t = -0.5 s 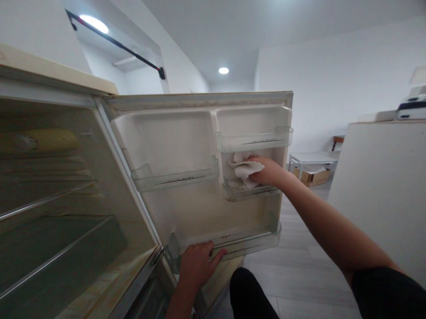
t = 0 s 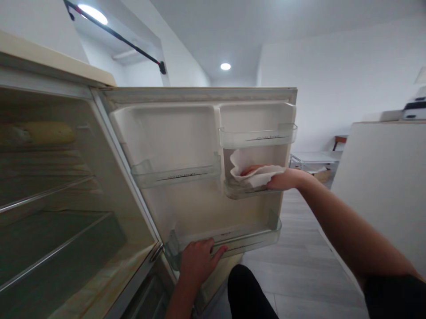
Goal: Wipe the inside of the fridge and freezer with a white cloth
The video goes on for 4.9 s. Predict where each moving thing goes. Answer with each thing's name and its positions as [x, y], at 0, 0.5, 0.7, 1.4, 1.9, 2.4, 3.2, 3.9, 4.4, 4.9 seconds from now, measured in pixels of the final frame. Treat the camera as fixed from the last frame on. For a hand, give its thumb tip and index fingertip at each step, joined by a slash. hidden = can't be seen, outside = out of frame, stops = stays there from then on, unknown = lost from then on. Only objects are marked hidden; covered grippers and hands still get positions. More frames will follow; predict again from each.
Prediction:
white cloth: [253, 175] [251, 173] [244, 171] [251, 190] [260, 192] [250, 192] [246, 182] [207, 192] [174, 201] [182, 212]
white fridge door with clear shelves: [206, 173] [206, 171] [204, 171] [202, 170] [203, 169] [205, 170] [200, 165] [206, 167] [207, 170] [199, 168]
left hand: [224, 246]/[212, 252] [225, 244]/[213, 250] [225, 243]/[213, 248] [227, 242]/[214, 248] [226, 241]/[214, 247] [226, 242]/[214, 247] [227, 231]/[216, 235] [228, 234]/[216, 237] [224, 240]/[215, 242] [219, 243]/[213, 247]
right hand: [254, 183]/[243, 181] [248, 181]/[249, 184] [240, 180]/[242, 182] [251, 208]/[253, 205] [256, 209]/[258, 208] [250, 184]/[243, 176] [248, 176]/[243, 172] unknown

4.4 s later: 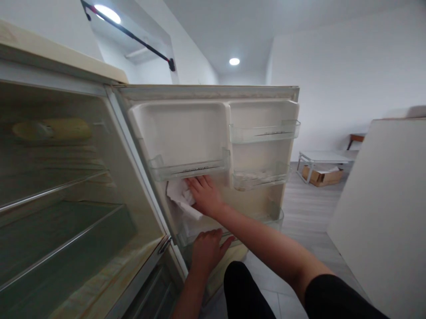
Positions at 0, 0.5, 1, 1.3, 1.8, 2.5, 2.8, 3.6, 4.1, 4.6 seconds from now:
white cloth: [182, 197] [190, 207] [216, 211] [240, 216] [261, 214] [231, 216] [227, 220] [190, 223] [255, 210] [226, 223]
white fridge door with clear shelves: [214, 167] [207, 165] [214, 167] [216, 169] [219, 168] [223, 166] [227, 167] [227, 166] [223, 165] [223, 164]
left hand: [230, 237]/[221, 239] [225, 239]/[218, 243] [229, 242]/[218, 244] [229, 245]/[218, 247] [230, 243]/[219, 246] [229, 239]/[222, 239] [230, 240]/[222, 240] [205, 247]/[199, 250] [206, 245]/[200, 248] [208, 242]/[202, 246]
right hand: [190, 196]/[184, 180] [195, 195]/[189, 182] [222, 207]/[213, 196] [252, 209]/[244, 200] [268, 206]/[266, 191] [234, 205]/[229, 192] [229, 212]/[222, 200] [191, 216]/[178, 208] [261, 202]/[247, 202] [229, 228]/[227, 221]

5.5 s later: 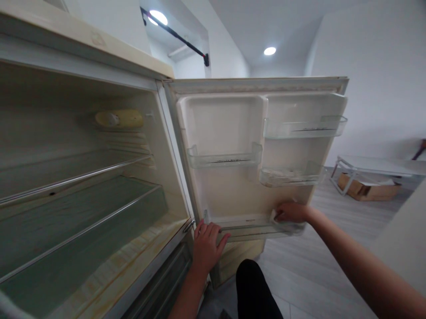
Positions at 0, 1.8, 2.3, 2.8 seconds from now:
white cloth: [276, 217] hidden [215, 229] [212, 231]
left hand: [226, 233]/[221, 233] [262, 293]/[268, 268] [206, 262]/[209, 256] [216, 238]/[213, 226]

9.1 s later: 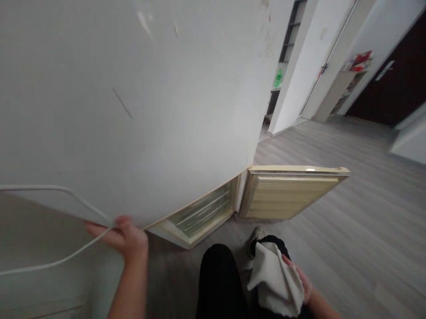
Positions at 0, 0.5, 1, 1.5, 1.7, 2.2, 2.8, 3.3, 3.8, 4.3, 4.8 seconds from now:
white cloth: [274, 279] [254, 251] [263, 248] [272, 244] [274, 248] [268, 246] [228, 201] [197, 219] [218, 213] [212, 211] [199, 213]
white freezer drawer: [200, 209] [205, 206] [205, 201] [212, 217] [215, 222] [215, 223] [214, 221] [213, 214] [213, 218] stops
right hand: [279, 258]/[272, 267] [259, 232]/[253, 240] unknown

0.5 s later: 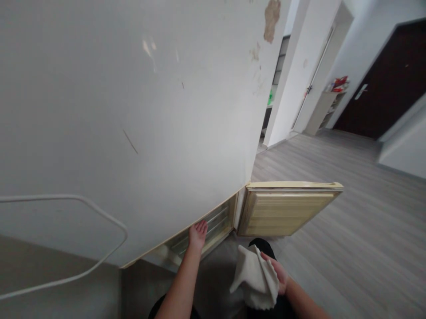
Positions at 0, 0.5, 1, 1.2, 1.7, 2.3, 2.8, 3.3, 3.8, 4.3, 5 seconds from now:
white cloth: [256, 276] [265, 272] [275, 267] [276, 271] [269, 270] [226, 219] [194, 240] [216, 233] [210, 230] [196, 232] [201, 237]
white freezer drawer: [203, 225] [203, 220] [209, 238] [214, 243] [213, 245] [212, 243] [211, 234] [212, 239] stops
left hand: [196, 224]/[198, 221] [195, 219]/[197, 216] [214, 257]/[216, 258] [219, 270]/[221, 271] [223, 272]/[220, 268] [211, 273]/[205, 283] [209, 274]/[202, 282] [211, 273]/[203, 282] [210, 273]/[202, 281] stops

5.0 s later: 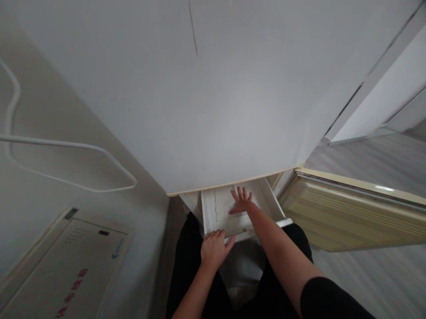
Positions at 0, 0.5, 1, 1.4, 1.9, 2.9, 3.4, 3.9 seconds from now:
white cloth: [228, 204] [237, 202] [234, 207] [228, 207] [230, 206] [232, 206] [231, 205] [229, 205]
right hand: [229, 215]/[232, 191] [239, 217]/[243, 191] [226, 230]/[223, 198] [223, 233]/[216, 205] [217, 229]/[215, 206] [229, 224]/[230, 195] [230, 227]/[231, 197] [224, 229]/[222, 201]

